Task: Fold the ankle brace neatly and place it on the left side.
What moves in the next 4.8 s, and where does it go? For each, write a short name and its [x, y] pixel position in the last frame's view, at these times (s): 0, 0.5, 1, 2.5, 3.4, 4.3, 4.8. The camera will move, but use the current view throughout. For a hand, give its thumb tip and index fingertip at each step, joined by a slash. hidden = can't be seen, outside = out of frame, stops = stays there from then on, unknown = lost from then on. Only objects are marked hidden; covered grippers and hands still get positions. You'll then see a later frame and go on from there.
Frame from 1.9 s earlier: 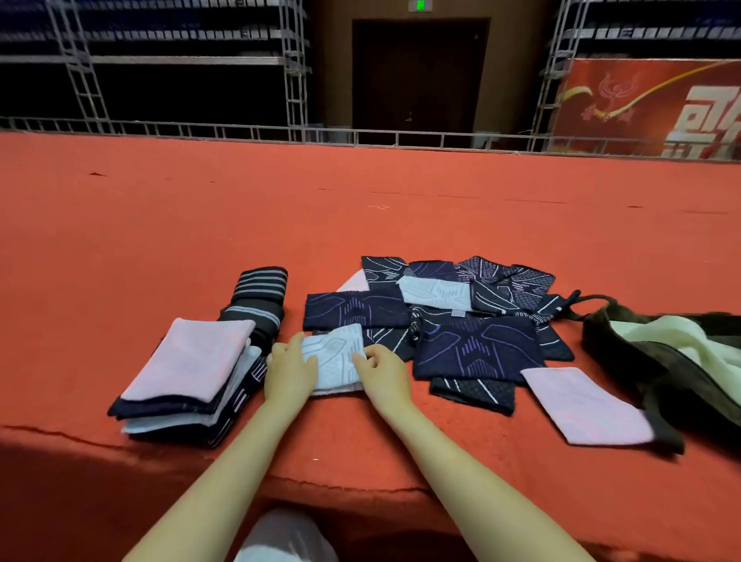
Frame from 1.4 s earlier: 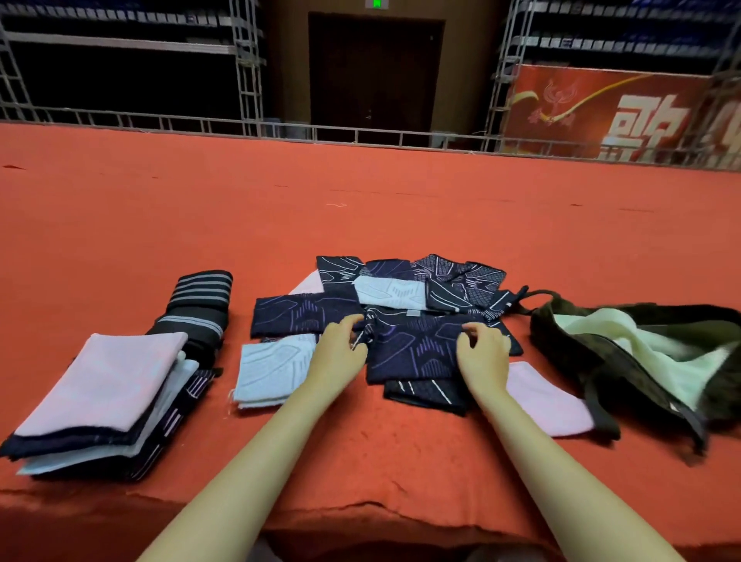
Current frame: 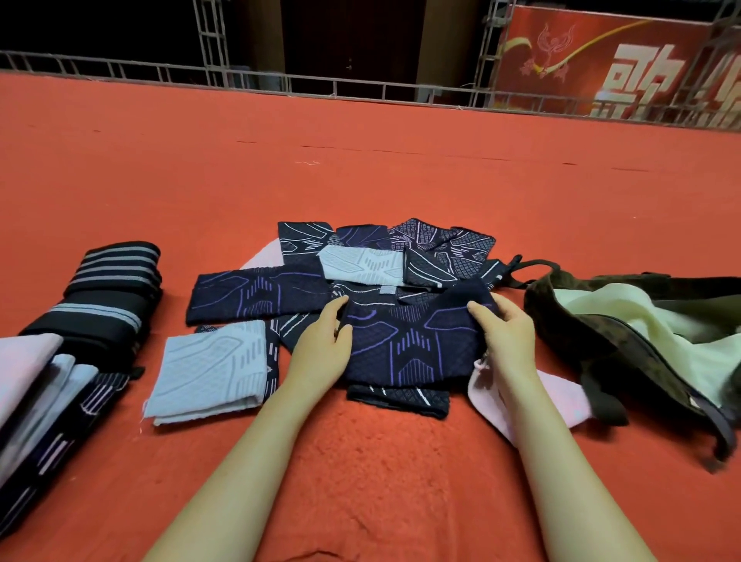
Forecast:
navy ankle brace with purple lines: [409, 341] [414, 335] [376, 338] [374, 335] [222, 361] [214, 368] [214, 368]
black ankle brace with white lines: [399, 397] [399, 397] [399, 397] [399, 397] [399, 397] [409, 355] [409, 350]
left hand: [346, 322]/[348, 293] [341, 316]/[342, 286] [344, 308]/[349, 288] [358, 315]/[357, 278] [166, 361]/[165, 328] [318, 331]/[317, 311] [316, 340]/[322, 339]
right hand: [469, 305]/[465, 301] [470, 294]/[459, 284] [393, 351]/[381, 335] [388, 343]/[392, 313] [255, 372]/[261, 345] [367, 376]/[356, 353] [409, 348]/[398, 325]

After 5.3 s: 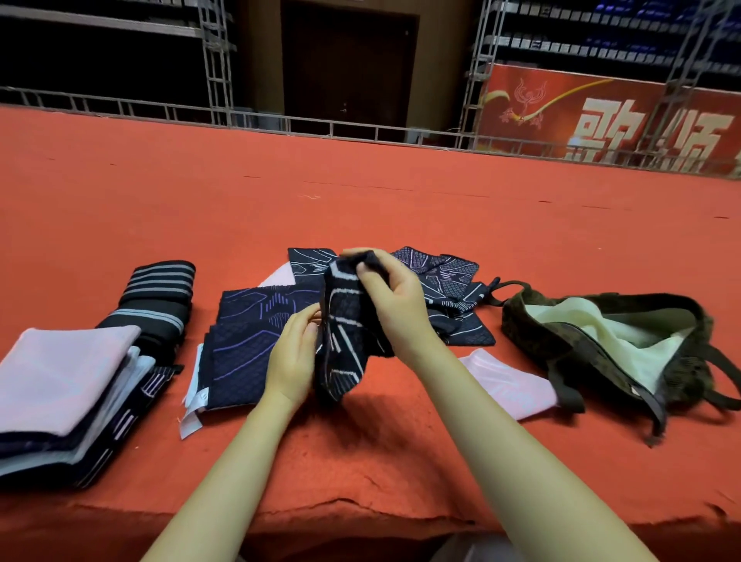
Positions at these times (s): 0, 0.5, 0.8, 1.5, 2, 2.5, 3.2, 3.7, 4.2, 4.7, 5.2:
black ankle brace with white lines: [348, 324] [372, 333] [385, 362] [395, 343] [393, 332] [386, 345] [368, 336] [320, 333] [260, 360] [244, 364] [246, 360]
left hand: [313, 322]/[324, 304] [324, 337]/[328, 309] [342, 349]/[350, 319] [348, 325]/[348, 304] [403, 350]/[412, 344] [381, 346]/[375, 313] [353, 333]/[337, 301] [293, 321]/[287, 276] [226, 368]/[224, 328] [296, 330]/[298, 318] [290, 333]/[296, 324]
right hand: [360, 268]/[343, 257] [419, 279]/[410, 274] [418, 324]/[417, 322] [438, 314]/[432, 307] [458, 291]/[428, 290] [395, 345]/[388, 328] [378, 345]/[381, 321] [337, 340]/[332, 320] [274, 354]/[286, 340] [370, 336]/[372, 328] [373, 321]/[377, 315]

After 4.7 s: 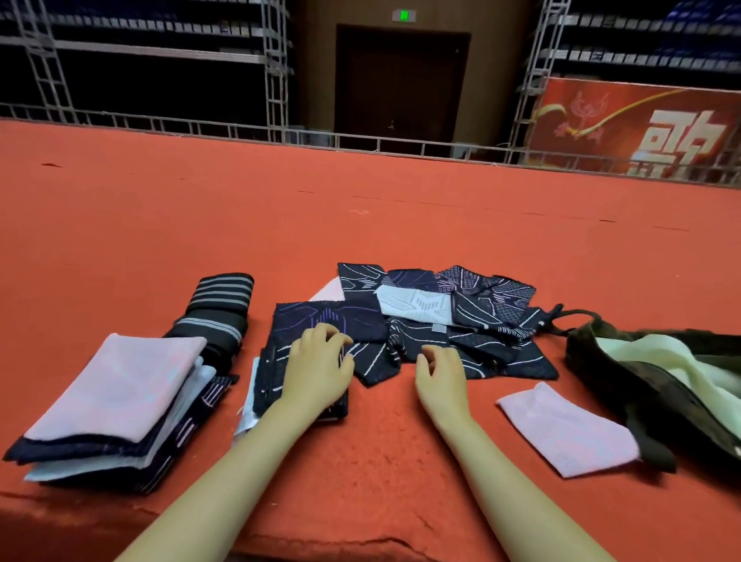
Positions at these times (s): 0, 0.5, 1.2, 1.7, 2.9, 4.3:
black ankle brace with white lines: [419, 340] [410, 340] [454, 356] [462, 355] [435, 354] [442, 360]
left hand: [348, 349]/[349, 336] [341, 352]/[347, 342] [415, 340]/[410, 318] [416, 357]/[397, 333] [406, 338]/[399, 325] [423, 344]/[430, 322]
right hand: [421, 360]/[422, 351] [423, 344]/[428, 337] [487, 348]/[482, 340] [514, 339]/[515, 325] [456, 356]/[441, 342] [460, 348]/[456, 344]

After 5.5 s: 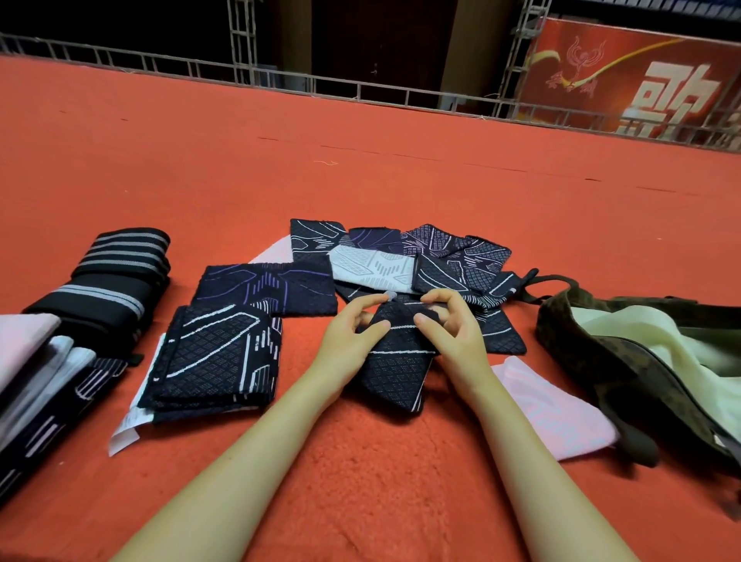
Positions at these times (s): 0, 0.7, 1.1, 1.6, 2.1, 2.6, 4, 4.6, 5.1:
black ankle brace with white lines: [397, 353] [400, 357] [398, 355] [382, 311] [305, 319] [217, 346] [202, 355] stops
pink ankle brace: [549, 410] [549, 410] [549, 410] [549, 410] [549, 410] [549, 410] [407, 341] [408, 336] [408, 355]
left hand: [388, 326]/[392, 296] [382, 335]/[383, 310] [386, 343]/[375, 308] [365, 303]/[357, 264] [280, 305]/[278, 255] [198, 354]/[202, 325] [349, 307]/[356, 295] [333, 310]/[327, 287] [377, 322]/[386, 318]
right hand: [415, 319]/[420, 302] [421, 335]/[417, 318] [409, 341]/[411, 314] [392, 333]/[389, 327] [336, 336]/[329, 331] [294, 341]/[295, 331] [453, 319]/[454, 323] [464, 328]/[456, 310] [416, 338]/[399, 324]

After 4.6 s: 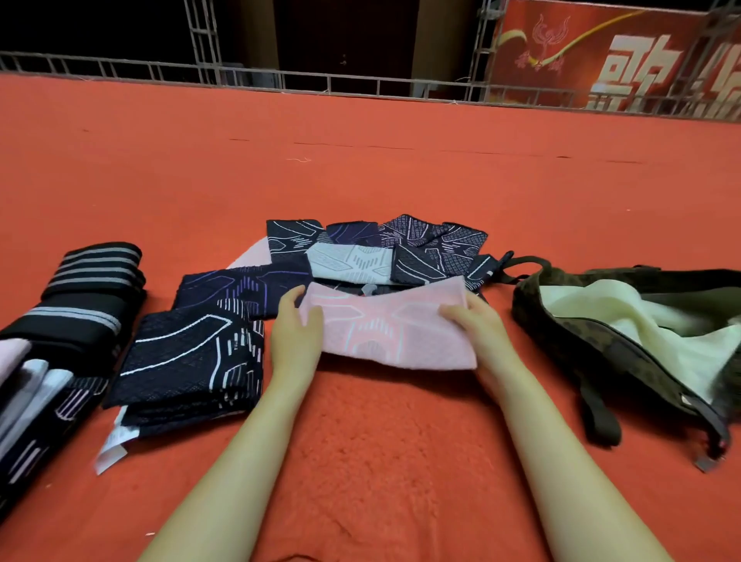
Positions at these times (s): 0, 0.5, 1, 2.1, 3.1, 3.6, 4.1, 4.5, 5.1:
pink ankle brace: [388, 327] [389, 345] [387, 340] [353, 328] [342, 323] [189, 334] [181, 338] stops
black ankle brace with white lines: [420, 305] [420, 305] [420, 305] [420, 305] [420, 305] [420, 305] [420, 305] [416, 306] [398, 295]
left hand: [314, 307]/[306, 286] [356, 316]/[366, 311] [371, 334]/[364, 299] [310, 321]/[315, 293] [328, 314]/[322, 267] [151, 345]/[151, 304] [280, 330]/[291, 299] [379, 322]/[385, 300] [381, 286]/[384, 263]
right hand: [442, 314]/[434, 297] [396, 328]/[379, 316] [404, 332]/[401, 306] [379, 336]/[373, 312] [364, 342]/[364, 323] [211, 350]/[227, 321] [392, 318]/[393, 308] [426, 311]/[434, 294] [422, 286]/[410, 283]

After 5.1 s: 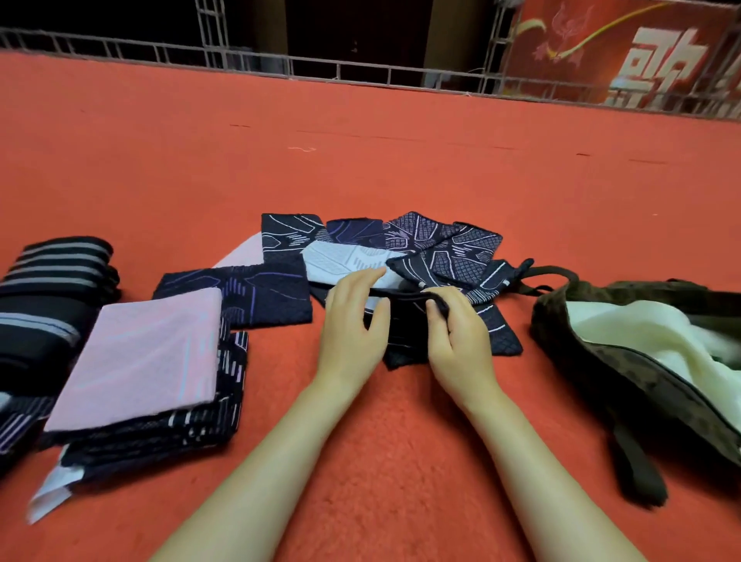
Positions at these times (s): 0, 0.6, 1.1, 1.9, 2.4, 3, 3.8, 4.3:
black ankle brace with white lines: [403, 311] [385, 284] [413, 314] [400, 320] [385, 313] [364, 308] [360, 314] [362, 304]
left hand: [384, 298]/[388, 271] [322, 260]/[336, 252] [324, 295]/[331, 278] [377, 304]/[397, 293] [346, 306]/[353, 278] [324, 310]/[325, 290] [328, 312]/[325, 289] [355, 305]/[353, 286]
right hand: [431, 300]/[418, 294] [428, 316]/[430, 313] [486, 278]/[467, 275] [468, 280]/[431, 292] [437, 312]/[424, 304] [371, 351]/[369, 307] [381, 351]/[377, 330] [386, 328]/[380, 329]

